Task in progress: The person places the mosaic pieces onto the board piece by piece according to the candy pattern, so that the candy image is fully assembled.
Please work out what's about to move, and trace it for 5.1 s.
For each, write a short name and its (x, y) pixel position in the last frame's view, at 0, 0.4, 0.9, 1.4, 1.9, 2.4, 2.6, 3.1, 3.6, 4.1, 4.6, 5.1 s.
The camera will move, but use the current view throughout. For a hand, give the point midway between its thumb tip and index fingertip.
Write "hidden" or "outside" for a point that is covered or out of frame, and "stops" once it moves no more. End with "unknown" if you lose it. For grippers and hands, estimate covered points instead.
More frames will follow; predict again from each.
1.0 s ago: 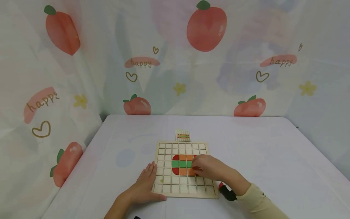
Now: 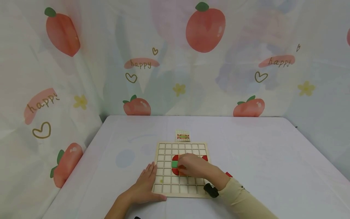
orange square mosaic tile: (181, 167) (176, 165) (171, 163) (169, 163) stops
right hand: (186, 170) (183, 169) (177, 166) (173, 166) (172, 166) (172, 167) (173, 167) (184, 168) (200, 168) (216, 170) (224, 172) (229, 178)

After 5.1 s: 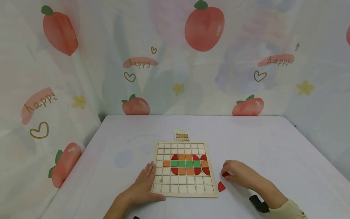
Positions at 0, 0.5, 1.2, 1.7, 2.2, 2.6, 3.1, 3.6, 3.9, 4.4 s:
red quarter-circle mosaic tile: (226, 174) (226, 174) (227, 171) (226, 171) (226, 170) (225, 168) (214, 164) (201, 162) (193, 162) (184, 162)
right hand: (228, 178) (229, 176) (230, 174) (229, 174) (229, 172) (228, 170) (218, 166) (205, 163) (198, 164) (189, 165)

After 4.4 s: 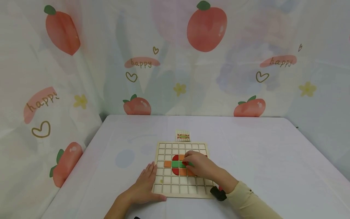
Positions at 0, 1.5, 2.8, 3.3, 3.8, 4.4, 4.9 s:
red quarter-circle mosaic tile: (185, 163) (172, 158) (168, 159) stops
right hand: (190, 165) (177, 161) (174, 160) (174, 160) (174, 158) (181, 158) (191, 162)

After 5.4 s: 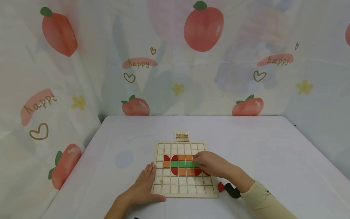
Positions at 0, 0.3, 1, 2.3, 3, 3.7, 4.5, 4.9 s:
red quarter-circle mosaic tile: (221, 187) (221, 187) (221, 187) (225, 179) (226, 183) (225, 181) (202, 170) (188, 171)
right hand: (201, 165) (208, 168) (222, 184) (228, 183) (228, 185) (227, 183) (204, 173) (191, 174)

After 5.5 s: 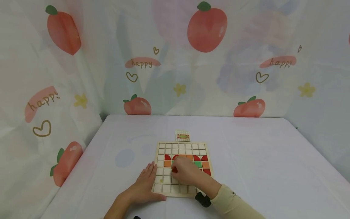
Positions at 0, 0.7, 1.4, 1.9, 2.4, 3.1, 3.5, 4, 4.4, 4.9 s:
red quarter-circle mosaic tile: (174, 170) (168, 172) (170, 175) (168, 174) (166, 173) (166, 171) stops
right hand: (178, 173) (175, 173) (175, 178) (172, 176) (171, 174) (172, 173) (173, 172) (173, 172) (173, 172) (187, 170)

